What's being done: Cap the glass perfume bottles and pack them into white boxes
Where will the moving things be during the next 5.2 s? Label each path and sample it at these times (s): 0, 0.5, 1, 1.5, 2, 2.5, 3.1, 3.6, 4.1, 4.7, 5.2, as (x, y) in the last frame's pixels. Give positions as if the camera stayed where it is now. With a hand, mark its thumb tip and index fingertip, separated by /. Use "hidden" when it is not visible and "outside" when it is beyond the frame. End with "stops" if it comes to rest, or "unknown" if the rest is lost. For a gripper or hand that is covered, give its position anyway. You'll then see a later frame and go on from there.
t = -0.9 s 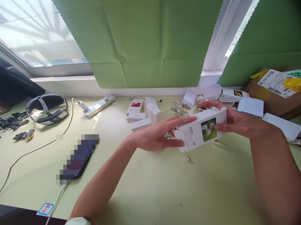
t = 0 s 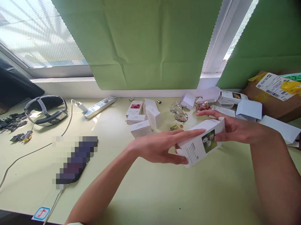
white box with white flower picture: (201, 142) (204, 144) (205, 138) (206, 138) (206, 139) (203, 140) (202, 124) (210, 115) (237, 136) (236, 138) (236, 138)
left hand: (189, 165)/(206, 129) (191, 168)/(207, 130) (187, 154)/(203, 127) (185, 146)/(201, 127) (186, 149)/(201, 129) (187, 148)/(199, 127) (188, 148)/(191, 111) (184, 137)/(184, 104) (171, 119)/(173, 109) (166, 107)/(167, 101) (174, 110)/(174, 105)
right hand: (215, 137)/(197, 114) (216, 138)/(198, 112) (216, 132)/(201, 106) (215, 130)/(203, 105) (216, 131)/(203, 105) (213, 132)/(199, 107) (213, 118)/(205, 97) (220, 109)/(215, 92) (241, 122)/(242, 115) (217, 111)/(213, 108) (233, 107)/(225, 102)

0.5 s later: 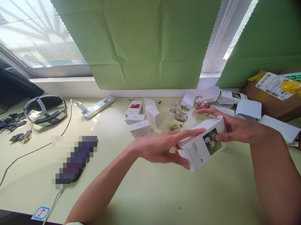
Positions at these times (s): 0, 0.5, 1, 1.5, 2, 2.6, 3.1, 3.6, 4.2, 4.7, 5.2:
white box with white flower picture: (203, 144) (204, 138) (205, 138) (204, 139) (201, 140) (201, 125) (208, 115) (237, 135) (235, 138) stops
clear glass perfume bottle with silver neck: (175, 108) (175, 108) (175, 108) (175, 108) (175, 108) (175, 108) (175, 108) (175, 108) (175, 108) (176, 107) (179, 98)
left hand: (190, 168)/(206, 130) (186, 153)/(202, 126) (184, 146)/(200, 126) (185, 149)/(200, 129) (186, 148)/(198, 127) (187, 148)/(191, 111) (183, 137)/(183, 103) (170, 119)/(173, 109) (165, 107)/(166, 101) (173, 110)/(173, 105) (180, 102)/(176, 98)
right hand: (216, 138)/(197, 112) (215, 131)/(201, 106) (214, 130)/(202, 104) (215, 131)/(202, 105) (212, 132)/(198, 107) (212, 118)/(204, 97) (219, 109)/(214, 92) (240, 122)/(241, 115) (216, 111)/(213, 108) (232, 107)/(224, 102) (223, 107)/(219, 97)

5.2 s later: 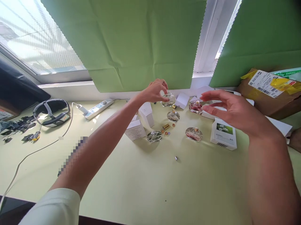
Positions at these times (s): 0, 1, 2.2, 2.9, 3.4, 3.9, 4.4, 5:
clear glass perfume bottle with silver neck: (168, 99) (181, 130) (173, 149) stops
small silver spray nozzle: (176, 157) (176, 157) (170, 144) hidden hidden hidden hidden hidden
left hand: (169, 102)/(166, 99) (174, 166)/(180, 154) (169, 146)/(170, 144) (171, 149)/(176, 145) (171, 148)/(176, 146) (173, 152)/(176, 147) (173, 155)/(176, 146) (172, 154)/(177, 145)
right hand: (202, 107)/(201, 97) (186, 131)/(182, 103) (176, 154)/(176, 136) (174, 156)/(169, 144) (174, 156)/(169, 144) (173, 156)/(169, 144) (174, 156)/(170, 143) (175, 155)/(171, 142)

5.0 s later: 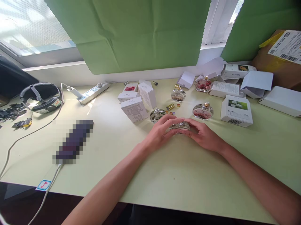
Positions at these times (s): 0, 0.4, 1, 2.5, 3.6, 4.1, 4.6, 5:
left hand: (179, 131)/(185, 120) (179, 131)/(185, 120) (179, 131)/(186, 120) (179, 131)/(185, 121) (177, 130)/(182, 114) (176, 126)/(179, 116) (180, 130)/(180, 118) (179, 131)/(184, 116)

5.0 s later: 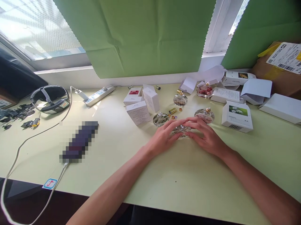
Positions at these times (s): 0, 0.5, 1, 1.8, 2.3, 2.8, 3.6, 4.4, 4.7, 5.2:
silver cylindrical bottle cap: (158, 88) (158, 88) (158, 88) (159, 87) (159, 87) (169, 76) (184, 115) (183, 124) stops
left hand: (181, 134)/(186, 121) (181, 135)/(186, 121) (175, 130)/(177, 117) (163, 87)/(164, 84) (155, 93)/(160, 90) (171, 80)/(168, 83) (187, 117)/(184, 123) (191, 118)/(183, 127) stops
right hand: (189, 135)/(182, 124) (190, 134)/(182, 126) (185, 139)/(185, 117) (185, 134)/(179, 124) stops

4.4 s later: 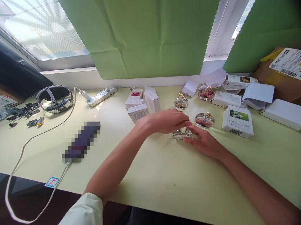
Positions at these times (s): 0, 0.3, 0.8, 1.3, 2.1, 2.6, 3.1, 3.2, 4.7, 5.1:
left hand: (190, 123)/(182, 131) (190, 123)/(182, 131) (191, 124)/(182, 132) (193, 124)/(184, 132) (191, 124)/(186, 132) (192, 124)/(186, 132) (191, 124)/(188, 132) (191, 124)/(186, 133) (186, 138)/(181, 128) (179, 137)/(176, 132)

